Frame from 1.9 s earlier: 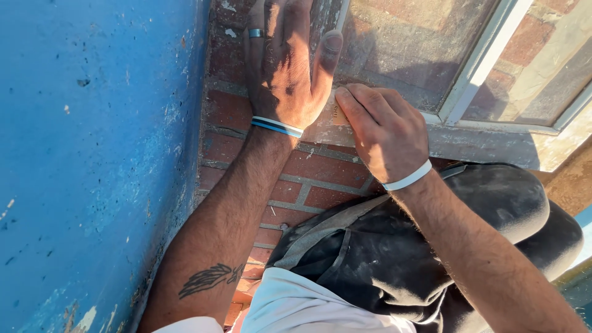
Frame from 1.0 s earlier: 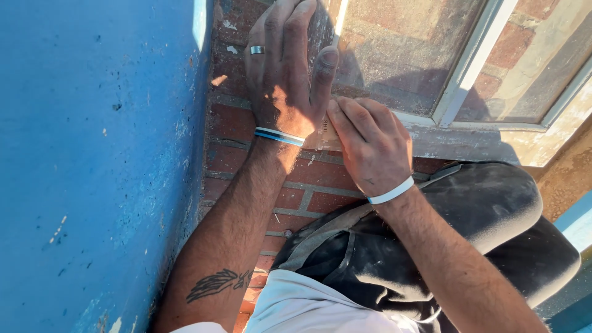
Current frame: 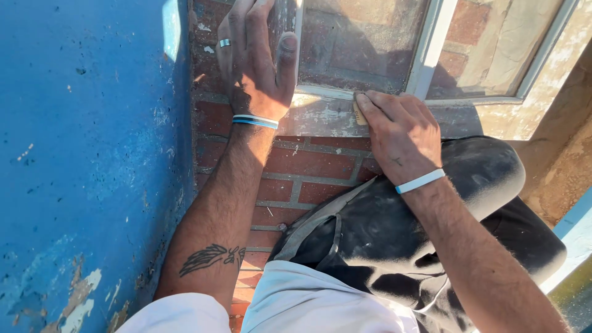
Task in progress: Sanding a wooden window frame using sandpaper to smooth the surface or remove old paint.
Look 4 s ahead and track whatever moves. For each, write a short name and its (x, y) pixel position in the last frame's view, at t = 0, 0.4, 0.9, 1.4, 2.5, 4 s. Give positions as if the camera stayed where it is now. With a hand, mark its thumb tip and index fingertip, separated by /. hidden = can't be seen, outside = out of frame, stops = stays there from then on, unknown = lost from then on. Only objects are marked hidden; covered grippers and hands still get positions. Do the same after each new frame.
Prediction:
folded piece of sandpaper: (361, 112) (366, 113) (371, 113) (393, 110) (400, 112) (403, 105)
left hand: (293, 40)/outside (407, 127)/(432, 82) (361, 119)/(380, 101) (389, 111)/(400, 99) (389, 116)/(401, 103) (399, 106)/(406, 104)
right hand: (370, 120)/(361, 98) (402, 110)/(415, 95) (556, 128)/(557, 114) (558, 130)/(574, 117) (519, 125)/(550, 104) (518, 123)/(557, 100)

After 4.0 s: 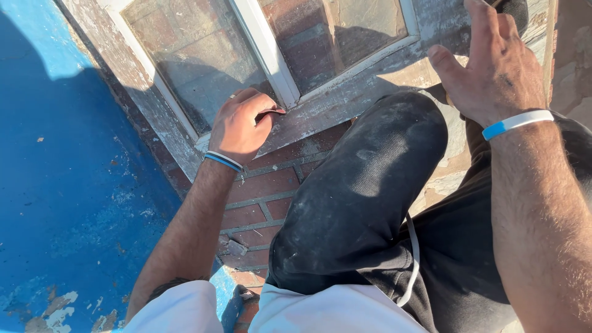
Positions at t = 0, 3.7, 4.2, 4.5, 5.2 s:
folded piece of sandpaper: (274, 111) (267, 117) (240, 126) (241, 90) (253, 82)
left hand: (271, 114)/(276, 109) (257, 122)/(262, 114) (237, 129)/(235, 120) (242, 90)/(231, 80) (262, 81)/(243, 67)
right hand: (436, 55)/outside (423, 59)/(448, 38) (424, 60)/(457, 23) (417, 60)/(456, 18) (415, 65)/(454, 16)

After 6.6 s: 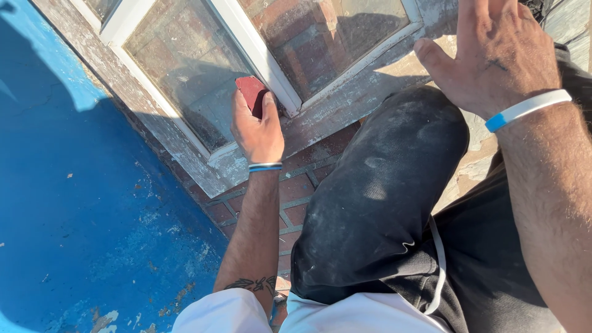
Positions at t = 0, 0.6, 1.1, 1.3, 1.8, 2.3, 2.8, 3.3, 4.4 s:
folded piece of sandpaper: (252, 93) (263, 96) (248, 78) (262, 97) (253, 72) (254, 71) (261, 82) (247, 58) hidden
left hand: (268, 93)/(249, 82) (272, 100)/(249, 82) (261, 82)/(252, 85) (269, 93)/(261, 95) (264, 74)/(255, 77) (259, 71)/(249, 66) (267, 81)/(258, 79) (254, 61)/(244, 57) outside
right hand: (429, 44)/outside (429, 47)/outside (429, 46)/outside (430, 45)/outside (304, 144)/(281, 94) (371, 100)/(376, 53) (462, 36)/outside (423, 51)/outside (414, 64)/outside

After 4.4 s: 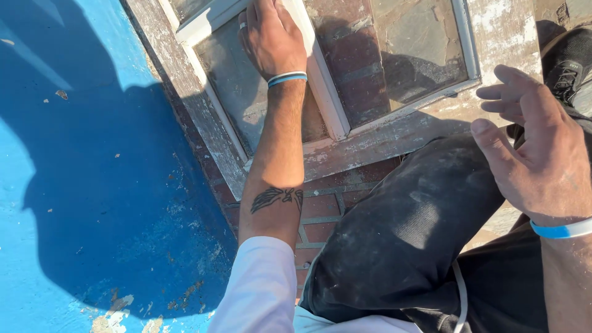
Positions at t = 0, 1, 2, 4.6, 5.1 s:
folded piece of sandpaper: hidden outside (276, 5) hidden hidden
left hand: (281, 9)/(274, 5) (281, 19)/(271, 8) (292, 44)/(285, 31) unknown
right hand: (474, 125)/(506, 76) (474, 128)/(502, 78) (474, 123)/(498, 72) (481, 119)/(496, 72) (483, 125)/(495, 81)

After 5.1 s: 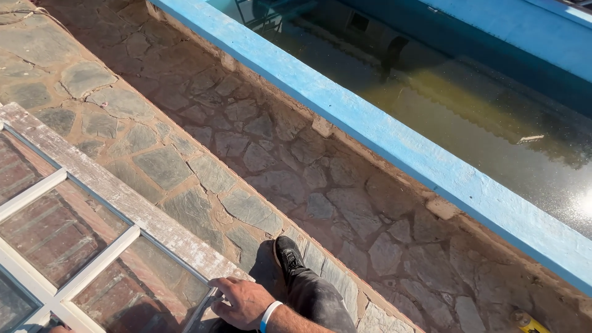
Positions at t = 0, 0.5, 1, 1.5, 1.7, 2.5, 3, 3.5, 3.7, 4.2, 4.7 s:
right hand: (215, 306)/(212, 284) (208, 317)/(203, 295) outside outside outside (179, 278)/(182, 249) (183, 272)/(186, 248) (189, 271)/(191, 244) (190, 270)/(192, 243) (192, 270)/(192, 244) (161, 301)/(161, 282)

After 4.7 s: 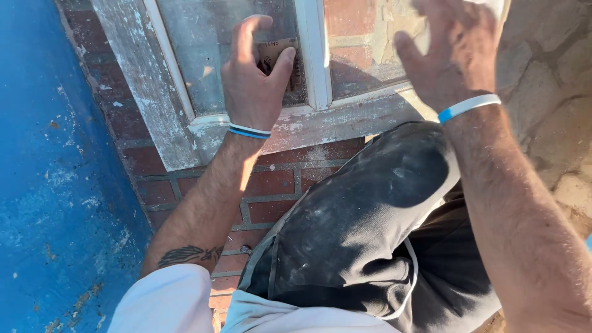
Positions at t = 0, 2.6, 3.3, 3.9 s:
folded piece of sandpaper: (278, 61) hidden (320, 64) (313, 72)
right hand: (398, 37)/(418, 7) (386, 272)/(418, 251) (309, 78)/(333, 61) (306, 85)/(324, 70)

